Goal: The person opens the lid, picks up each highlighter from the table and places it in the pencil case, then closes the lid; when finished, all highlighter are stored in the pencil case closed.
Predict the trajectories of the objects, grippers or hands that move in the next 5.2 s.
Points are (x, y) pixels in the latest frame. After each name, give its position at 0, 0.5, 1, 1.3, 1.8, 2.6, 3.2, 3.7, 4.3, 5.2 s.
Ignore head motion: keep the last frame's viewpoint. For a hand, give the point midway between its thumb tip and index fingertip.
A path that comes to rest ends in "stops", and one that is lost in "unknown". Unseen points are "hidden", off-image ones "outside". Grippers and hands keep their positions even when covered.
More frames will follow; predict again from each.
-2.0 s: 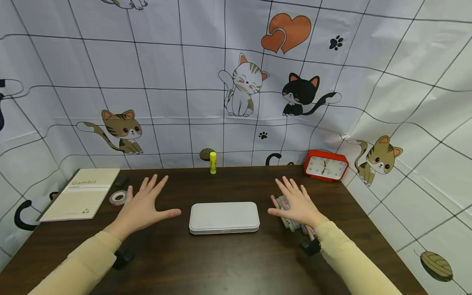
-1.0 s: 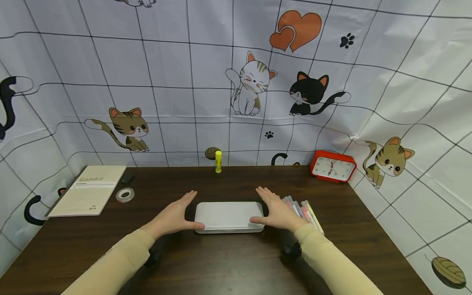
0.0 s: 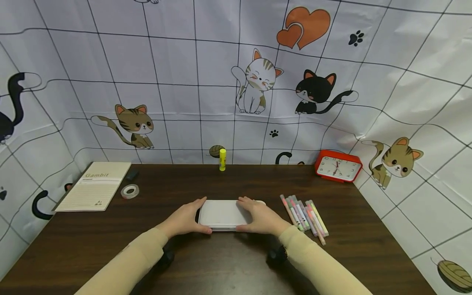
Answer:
right hand: (234, 214) (233, 214) (233, 215) (233, 216) (234, 219) (236, 222) (236, 221) (238, 217) (240, 208) (253, 199)

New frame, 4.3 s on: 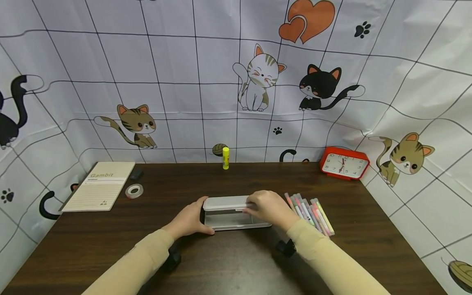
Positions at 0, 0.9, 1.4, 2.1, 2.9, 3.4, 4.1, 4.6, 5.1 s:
white pencil case with hinged lid: (237, 211) (238, 212) (237, 210) (237, 207) (237, 202) stops
right hand: (243, 208) (256, 198) (264, 190) (263, 182) (261, 173) (260, 171) (263, 173) (288, 180) (308, 195)

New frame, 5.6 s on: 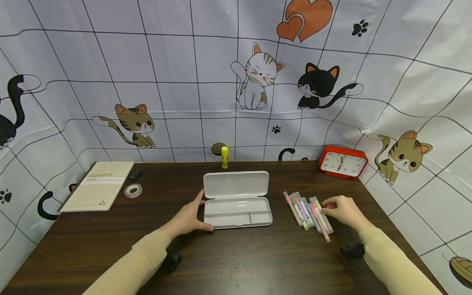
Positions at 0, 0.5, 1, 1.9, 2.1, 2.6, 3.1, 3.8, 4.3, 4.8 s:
yellow highlighter: (324, 215) (326, 213) (329, 211) (303, 200) (294, 199) (271, 200) (253, 200) (246, 203) stops
right hand: (318, 208) (321, 212) (325, 210) (300, 200) (290, 199) (268, 200) (249, 199) (245, 198) (256, 196) (273, 198)

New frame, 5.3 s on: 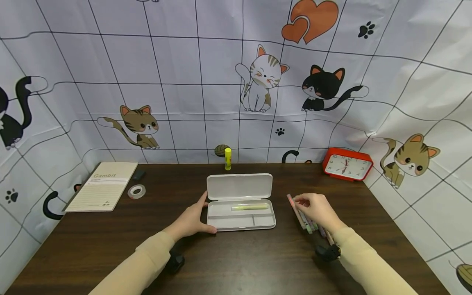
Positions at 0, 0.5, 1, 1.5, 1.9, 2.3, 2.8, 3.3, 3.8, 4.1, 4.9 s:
pink highlighter: (323, 217) (323, 217) (325, 219) (329, 217) (331, 215) (330, 210) (313, 207) (292, 204) (270, 204) (259, 206) (249, 212)
right hand: (292, 203) (312, 207) (319, 215) (324, 217) (327, 216) (325, 211) (309, 206) (289, 204) (267, 204) (255, 206) (248, 206)

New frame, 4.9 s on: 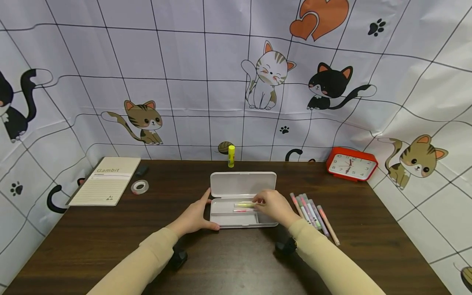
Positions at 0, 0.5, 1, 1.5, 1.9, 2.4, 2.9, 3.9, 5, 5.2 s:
orange highlighter: (329, 225) (329, 225) (329, 225) (329, 225) (329, 225) (334, 226) (335, 223) (322, 209) (274, 204) (265, 205)
right hand: (252, 204) (263, 201) (278, 201) (298, 203) (314, 208) (320, 215) (325, 219) (312, 208) (267, 204) (259, 204)

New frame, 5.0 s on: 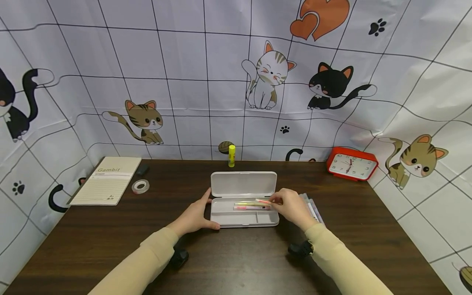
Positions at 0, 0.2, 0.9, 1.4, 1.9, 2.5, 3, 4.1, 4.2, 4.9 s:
orange highlighter: (274, 204) (265, 205) (253, 210) stops
purple highlighter: (317, 212) (317, 212) (317, 212) (317, 212) (317, 212) (317, 212) (323, 218) (331, 213) (330, 213) (314, 207)
right hand: (267, 203) (260, 204) (253, 203) (265, 202) (282, 202) (308, 206) (316, 214) (325, 213) (324, 213) (309, 207)

